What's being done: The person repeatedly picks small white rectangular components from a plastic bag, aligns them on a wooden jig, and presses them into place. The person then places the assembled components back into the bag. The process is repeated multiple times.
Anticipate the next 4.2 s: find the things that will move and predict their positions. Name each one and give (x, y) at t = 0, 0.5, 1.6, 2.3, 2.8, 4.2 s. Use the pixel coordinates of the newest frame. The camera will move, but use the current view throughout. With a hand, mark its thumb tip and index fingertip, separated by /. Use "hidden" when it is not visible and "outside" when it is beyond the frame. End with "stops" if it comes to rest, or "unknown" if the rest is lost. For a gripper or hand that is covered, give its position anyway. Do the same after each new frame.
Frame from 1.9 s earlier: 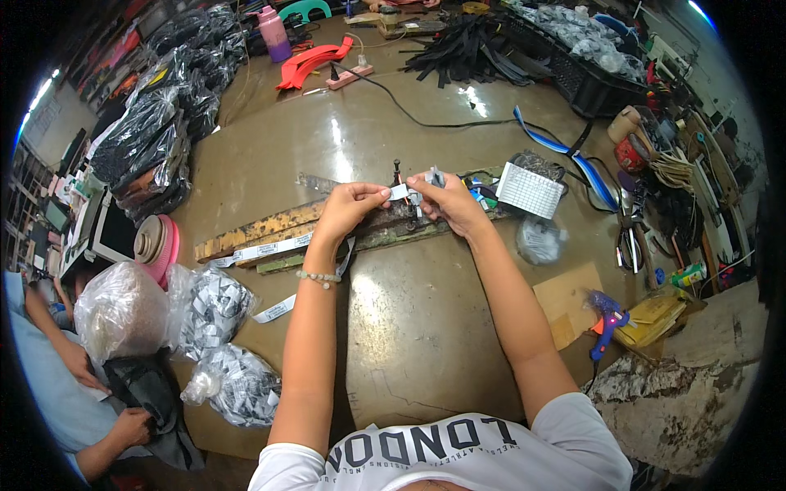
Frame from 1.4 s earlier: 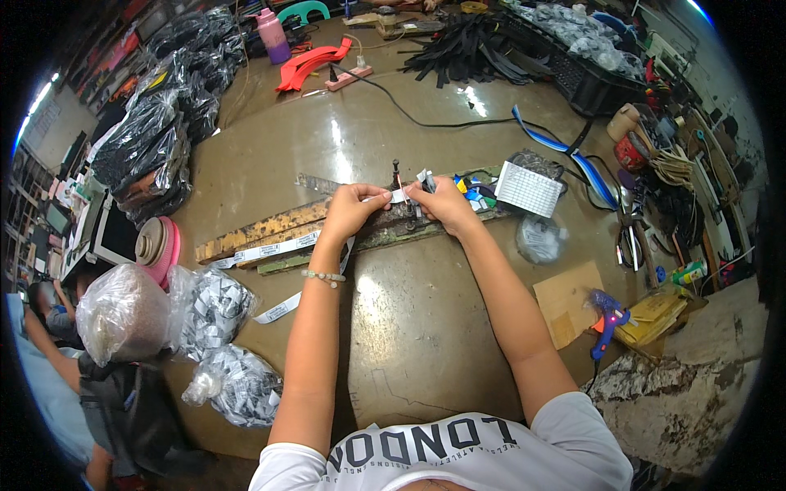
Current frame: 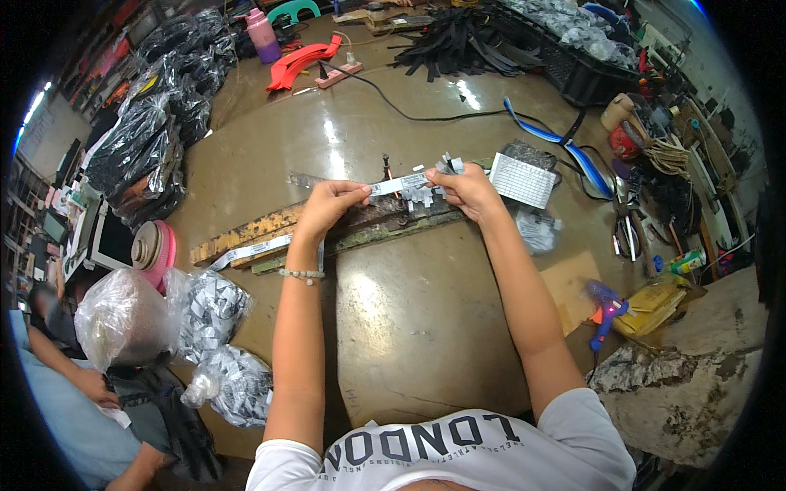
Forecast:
bunch of cut white labels: (451, 166) (444, 170) (420, 173) (430, 168) (441, 167) (419, 173)
left hand: (368, 192)/(368, 193) (366, 194)/(366, 193) (375, 193)/(374, 194) (388, 177)/(389, 176) (371, 194)/(368, 195) (380, 191)/(378, 191)
right hand: (427, 173)/(430, 177) (425, 177)/(429, 180) (398, 182)/(403, 186) (407, 172)/(409, 182) (420, 176)/(428, 181) (400, 180)/(407, 188)

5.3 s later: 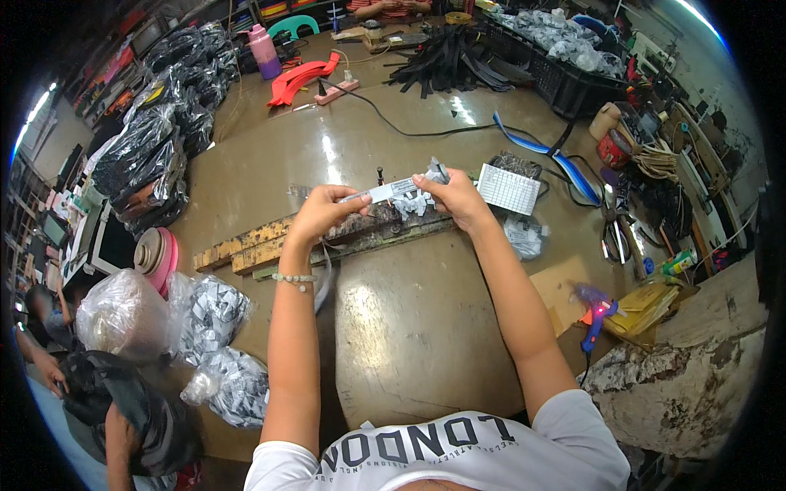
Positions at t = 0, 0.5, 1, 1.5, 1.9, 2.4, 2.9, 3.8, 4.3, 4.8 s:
white printed label ribbon: (378, 194) (377, 199) (347, 261) (353, 263) (353, 262) (347, 261) (345, 253) (378, 200) (379, 204) (366, 193)
bunch of cut white labels: (436, 173) (436, 178) (439, 177) (413, 182) (414, 188) (431, 174) (440, 175) (413, 180) (412, 185) (416, 176)
left hand: (369, 197)/(369, 202) (366, 203)/(368, 205) (367, 202)/(367, 205) (376, 201)/(377, 203) (374, 203)/(372, 205) (375, 190)/(375, 195) (367, 200)/(367, 205) (371, 198)/(372, 200) (372, 203)/(370, 206) (381, 185)/(382, 189)
right hand: (413, 178)/(421, 186) (417, 184)/(422, 191) (422, 182)/(429, 186) (394, 189)/(395, 193) (395, 198)/(400, 201) (406, 182)/(411, 182) (420, 185)/(421, 187) (393, 188)/(393, 192) (392, 197)/(397, 199) (392, 187)/(397, 186)

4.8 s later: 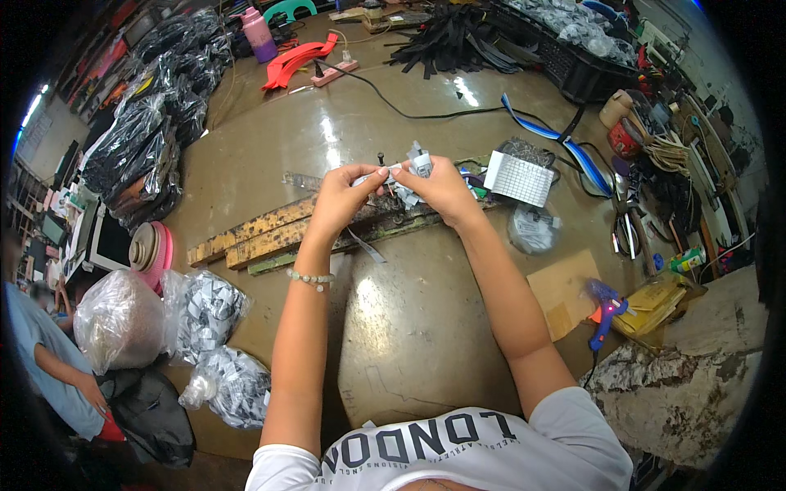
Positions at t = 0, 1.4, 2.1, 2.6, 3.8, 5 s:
white printed label ribbon: (366, 180) (382, 180) (393, 181) (393, 186) hidden hidden
bunch of cut white labels: (420, 162) (444, 148) (446, 157) (440, 166) (440, 276) (549, 198)
left hand: (383, 173)/(383, 176) (362, 188)/(367, 191) (372, 184)/(372, 193) (376, 189)/(370, 197) (433, 298)/(435, 293) (391, 343)/(391, 334)
right hand: (395, 175)/(400, 173) (414, 162)/(415, 166) (424, 169)/(426, 173) (422, 176)/(425, 180) (452, 257)/(422, 273) (542, 208)/(546, 196)

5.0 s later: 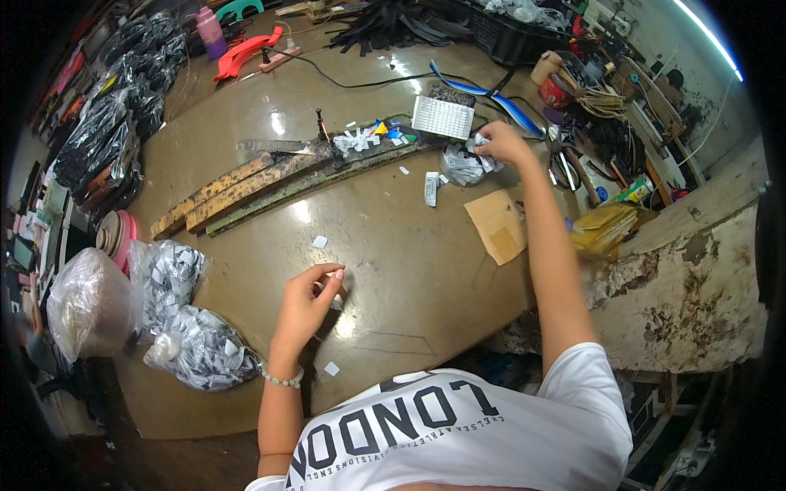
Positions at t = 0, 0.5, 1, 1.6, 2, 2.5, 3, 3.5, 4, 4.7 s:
open clear plastic bag of label ribbons: (167, 280) (167, 280) (167, 280) (167, 280) (167, 280) (167, 280) (164, 281) (269, 282) (289, 277) (297, 280)
small white label scrap: (319, 242) (319, 242) (319, 242) (311, 234) (280, 303) hidden hidden hidden hidden hidden
small white label scrap: (336, 303) (336, 303) (336, 303) (301, 277) (295, 305) (160, 382) hidden hidden hidden hidden
left hand: (339, 275)/(340, 269) (328, 279)/(328, 273) (322, 283)/(316, 285) (293, 275)/(306, 293) (280, 293)/(302, 305) (146, 365)/(141, 359) (141, 260)/(140, 258) (336, 315)/(325, 296) (278, 326)/(266, 330) (293, 277)/(293, 266)
right hand: (474, 151)/(477, 142) (461, 152)/(472, 147) (477, 135)/(484, 137) (322, 235)/(323, 233) (294, 297)/(284, 292) (347, 357)/(323, 355) (357, 333)/(335, 327) (384, 342)/(360, 335) (359, 248)/(340, 233) (346, 255)/(296, 227)

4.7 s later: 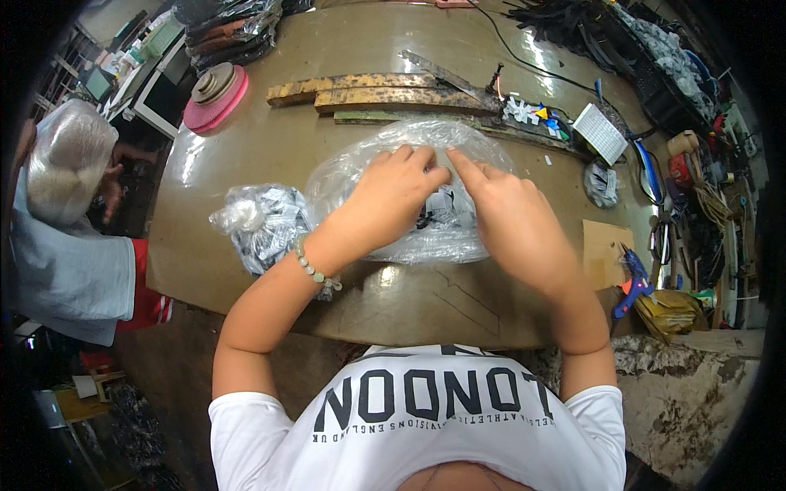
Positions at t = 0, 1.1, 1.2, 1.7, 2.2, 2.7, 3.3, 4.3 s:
long white printed label ribbon: hidden (480, 130) (493, 137) (540, 178) (524, 185) (537, 194) (496, 97) (484, 117)
white printed label ribbon: hidden hidden hidden hidden (370, 134) (346, 79) (482, 84) (431, 83)
left hand: (419, 198)/(424, 188) (405, 153)/(399, 163) (386, 169)/(384, 170) (373, 206)/(385, 186) (347, 127)/(340, 120) (291, 63)/(283, 34) (483, 87)/(457, 17) (435, 55)/(461, 68)
right hand: (495, 204)/(461, 153) (568, 129)/(558, 109) (600, 141)/(593, 115) (619, 218)/(604, 175) (588, 221)/(578, 182) (591, 225)/(576, 179) (518, 81)/(497, 15) (537, 115)/(516, 95)

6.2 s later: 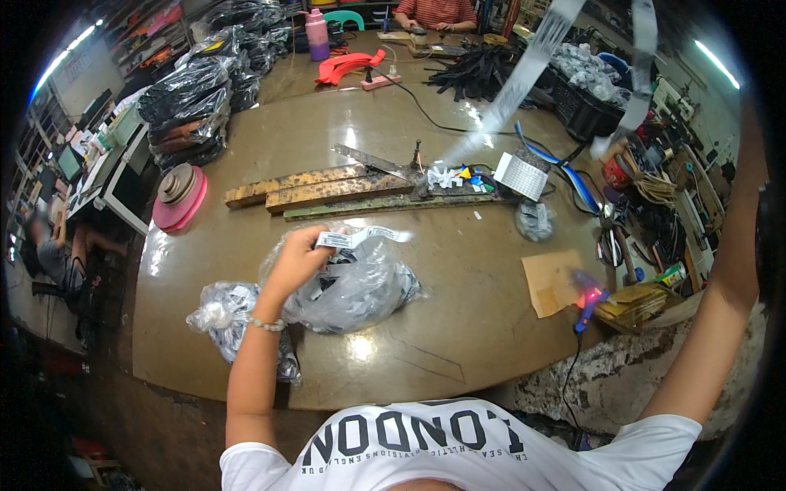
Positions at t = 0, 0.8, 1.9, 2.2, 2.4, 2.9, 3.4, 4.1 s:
long white printed label ribbon: (531, 68) (346, 50) (416, 190) (425, 195) (424, 197) (417, 162) (412, 167) (409, 175)
left hand: (341, 244)/(331, 251) (292, 86)/(302, 99) (413, 192)/(409, 190) (409, 200)/(404, 195) (410, 200)/(405, 193) (410, 163)/(408, 168) (407, 166)/(406, 171) (406, 174)/(405, 178)
right hand: (642, 23)/outside (405, 12)/(400, 11) (437, 189)/(433, 180) (450, 195)/(442, 186) (446, 198)/(442, 191) (442, 149)/(431, 161) (425, 160)/(425, 168) (421, 173)/(422, 177)

